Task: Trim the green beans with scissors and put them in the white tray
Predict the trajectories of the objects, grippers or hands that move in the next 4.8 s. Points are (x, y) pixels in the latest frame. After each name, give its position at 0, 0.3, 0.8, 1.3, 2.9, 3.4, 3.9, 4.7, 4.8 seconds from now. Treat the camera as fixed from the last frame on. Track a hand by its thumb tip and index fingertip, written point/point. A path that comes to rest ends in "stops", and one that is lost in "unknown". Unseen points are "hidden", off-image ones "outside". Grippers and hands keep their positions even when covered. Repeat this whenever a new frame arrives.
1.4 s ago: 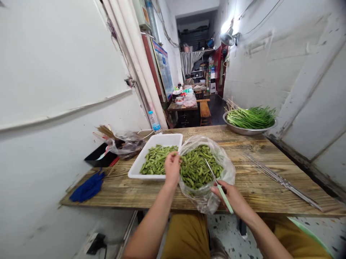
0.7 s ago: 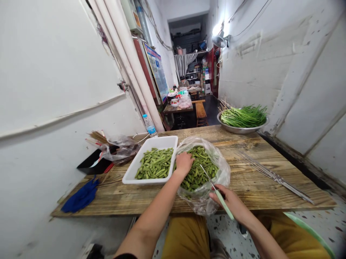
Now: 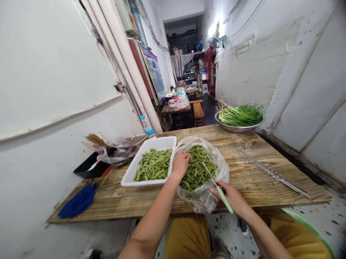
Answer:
scissors with pale green handles: (217, 187) (218, 186) (219, 181) (215, 179) (216, 183) (220, 186) (214, 181) stops
green bean pod: hidden hidden (197, 159) (199, 163) (179, 157) hidden hidden hidden hidden
left hand: (190, 156)/(191, 156) (199, 156)/(194, 158) (201, 159)/(201, 155) (202, 165)/(202, 160) (184, 157)/(181, 155) (199, 160)/(199, 161) (202, 162)/(201, 162) (197, 159)/(194, 160) (198, 159)/(194, 160)
right hand: (212, 190)/(213, 189) (214, 190)/(214, 189) (214, 184)/(214, 181) (210, 185)/(209, 180) (208, 185)/(210, 188) (214, 189)/(214, 190) (208, 185)/(208, 184) stops

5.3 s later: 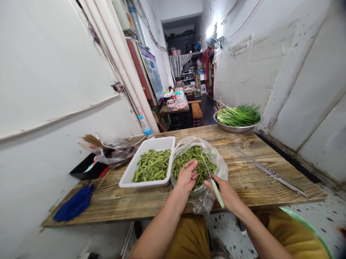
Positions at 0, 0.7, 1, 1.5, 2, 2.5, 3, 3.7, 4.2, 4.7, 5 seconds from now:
scissors with pale green handles: (211, 179) (213, 185) (216, 184) (216, 182) (212, 181) (213, 182) (213, 184) (218, 187) (219, 187) (214, 184) (214, 185)
green bean pod: (195, 165) (157, 160) hidden hidden hidden hidden hidden hidden hidden hidden hidden
green bean pod: hidden hidden hidden hidden hidden hidden hidden hidden (192, 157) (193, 166) (193, 165)
left hand: (198, 161)/(194, 163) (166, 156)/(164, 155) (183, 157)/(184, 154) (197, 164)/(197, 163) (199, 167)/(199, 166) (201, 168)/(200, 167) (198, 165)/(195, 165) (190, 159)/(193, 158) (195, 161)/(195, 160) (198, 168)/(198, 165) (197, 165)/(197, 165)
right hand: (205, 183)/(206, 182) (207, 189)/(208, 189) (210, 187)/(210, 185) (210, 185)/(211, 184) (207, 184)/(207, 181) (208, 184)/(211, 188) (206, 187)/(208, 187) (214, 192)/(215, 193) (214, 191)/(216, 193) (208, 189)/(210, 186) (208, 189)/(209, 188)

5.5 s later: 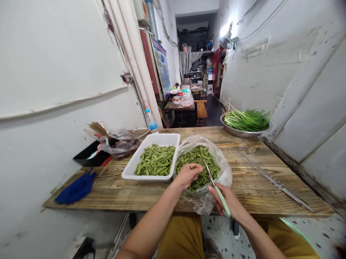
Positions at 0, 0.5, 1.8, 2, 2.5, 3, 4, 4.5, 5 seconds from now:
scissors with pale green handles: (215, 186) (221, 187) (229, 192) (230, 191) (217, 185) (216, 183) (218, 188) (222, 190) (220, 186)
green bean pod: hidden hidden hidden hidden (197, 163) (198, 167) (173, 159) hidden hidden
left hand: (205, 169)/(203, 170) (204, 166)/(204, 167) (208, 160)/(209, 159) (210, 157)/(210, 159) (204, 162)/(203, 165) (206, 168)/(204, 168) (179, 158)/(177, 156) unknown
right hand: (208, 187)/(209, 194) (214, 191)/(214, 188) (224, 196)/(223, 196) (225, 194)/(224, 194) (212, 189)/(211, 184) (209, 187)/(212, 190) (211, 191)/(213, 195) (216, 192)/(215, 194) (214, 190)/(215, 192)

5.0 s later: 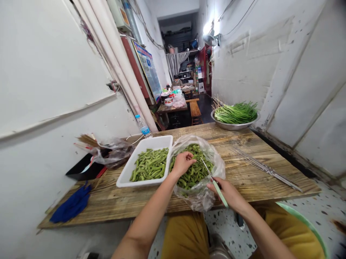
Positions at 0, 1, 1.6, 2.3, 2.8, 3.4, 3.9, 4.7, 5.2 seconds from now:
scissors with pale green handles: (213, 181) (211, 179) (209, 181) (220, 186) (221, 186) (208, 178) (210, 180) (209, 180) (215, 187)
green bean pod: (191, 158) (196, 165) (195, 167) hidden hidden hidden hidden hidden hidden
green bean pod: hidden hidden hidden hidden (198, 158) (194, 161) (195, 164) (195, 165) hidden
left hand: (196, 161)/(194, 158) (200, 164)/(195, 165) (198, 163)/(194, 168) (205, 155)/(204, 156) (200, 159)/(199, 161) (197, 163)/(197, 168) (198, 164)/(196, 168) (198, 162)/(193, 166) (158, 155)/(156, 149)
right hand: (207, 185)/(210, 187) (204, 183)/(206, 184) (201, 184)/(205, 189) (215, 187)/(217, 194) (215, 188)/(215, 190) (203, 182)/(205, 182) (204, 183)/(208, 186) (201, 182)/(203, 187) (210, 190)/(212, 196)

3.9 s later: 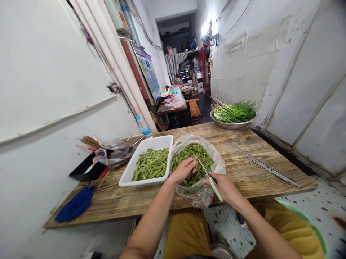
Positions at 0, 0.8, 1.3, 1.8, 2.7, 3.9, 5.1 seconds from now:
scissors with pale green handles: (209, 177) (208, 178) (215, 184) (224, 184) (209, 178) (217, 180) (216, 187)
left hand: (198, 162)/(196, 166) (198, 160)/(193, 164) (159, 154)/(156, 148) (207, 163)/(207, 162) (196, 164)/(193, 163) unknown
right hand: (204, 180)/(208, 183) (201, 179)/(203, 184) (209, 187)/(212, 192) (219, 187)/(217, 185) (205, 182)/(208, 185) (213, 185)/(213, 183) (212, 191)/(214, 193)

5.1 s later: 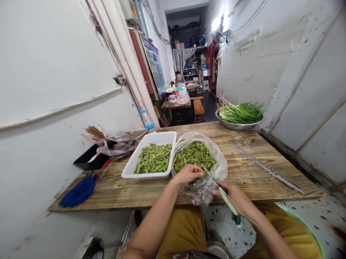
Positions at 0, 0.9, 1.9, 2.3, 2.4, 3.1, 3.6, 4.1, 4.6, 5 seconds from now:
scissors with pale green handles: (218, 186) (216, 181) (224, 182) (224, 183) (224, 183) (221, 186) (221, 186) (217, 181) (215, 181) (214, 181)
green bean pod: hidden hidden hidden hidden hidden hidden (199, 166) (190, 164) stops
left hand: (204, 175)/(204, 175) (203, 164)/(201, 166) (197, 161)/(197, 159) (206, 166)/(205, 166) (205, 165)/(204, 166) (207, 175)/(209, 173) (204, 166)/(205, 167) (197, 163)/(198, 162) (195, 161)/(196, 163) (197, 162)/(196, 165)
right hand: (214, 190)/(216, 193) (209, 184)/(208, 182) (218, 183)/(217, 185) (219, 186)/(218, 187) (219, 187)/(218, 188) (217, 189)/(218, 190) (216, 190)/(217, 189) (211, 185)/(211, 180) stops

